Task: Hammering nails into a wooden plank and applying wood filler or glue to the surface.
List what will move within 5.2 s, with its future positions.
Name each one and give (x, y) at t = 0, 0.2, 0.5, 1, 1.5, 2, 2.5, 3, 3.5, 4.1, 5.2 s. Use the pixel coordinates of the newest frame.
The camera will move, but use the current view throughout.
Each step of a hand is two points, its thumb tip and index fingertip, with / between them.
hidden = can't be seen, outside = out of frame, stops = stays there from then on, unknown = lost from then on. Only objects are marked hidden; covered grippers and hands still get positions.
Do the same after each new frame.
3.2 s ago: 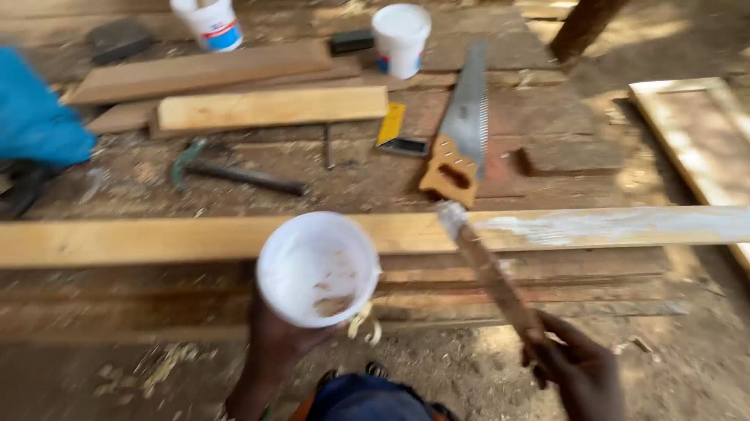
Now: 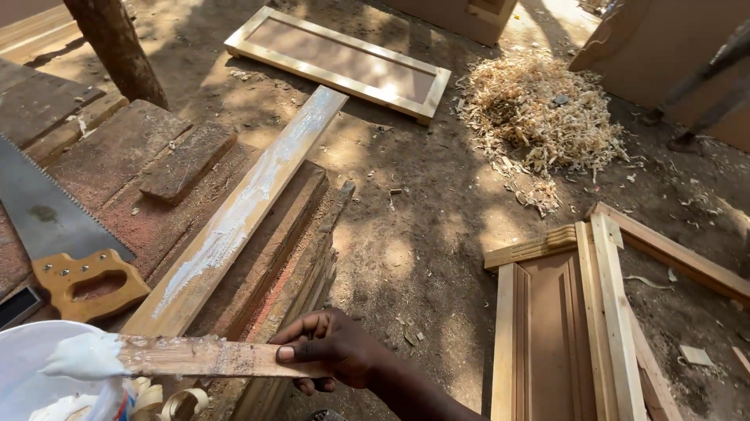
wooden glue spreader stick: (193, 357) (173, 369) (195, 359) (235, 358) (272, 294) outside outside outside (243, 308) (223, 334) outside
right hand: (281, 359)/(273, 353) (254, 385)/(244, 376) (244, 394)/(256, 363) (270, 392)/(275, 371) (309, 321)/(309, 312) outside outside outside (287, 332)/(286, 319) (276, 354)/(276, 347) outside

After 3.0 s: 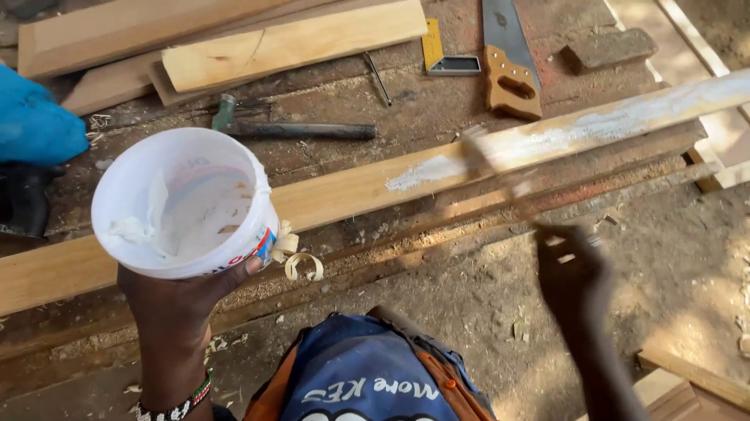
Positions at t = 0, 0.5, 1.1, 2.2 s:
white plastic glue tub: (184, 205) (206, 212) (278, 224) (118, 292)
wooden glue spreader stick: (506, 189) (627, 167) (601, 170) (315, 296)
left hand: (255, 257)/(164, 191) (278, 260)/(186, 198) (343, 274)/(259, 211) (138, 352)/(49, 247)
right hand: (539, 234)/(540, 231) (641, 208)/(652, 200) (627, 214)/(630, 209) (355, 354)/(356, 325)

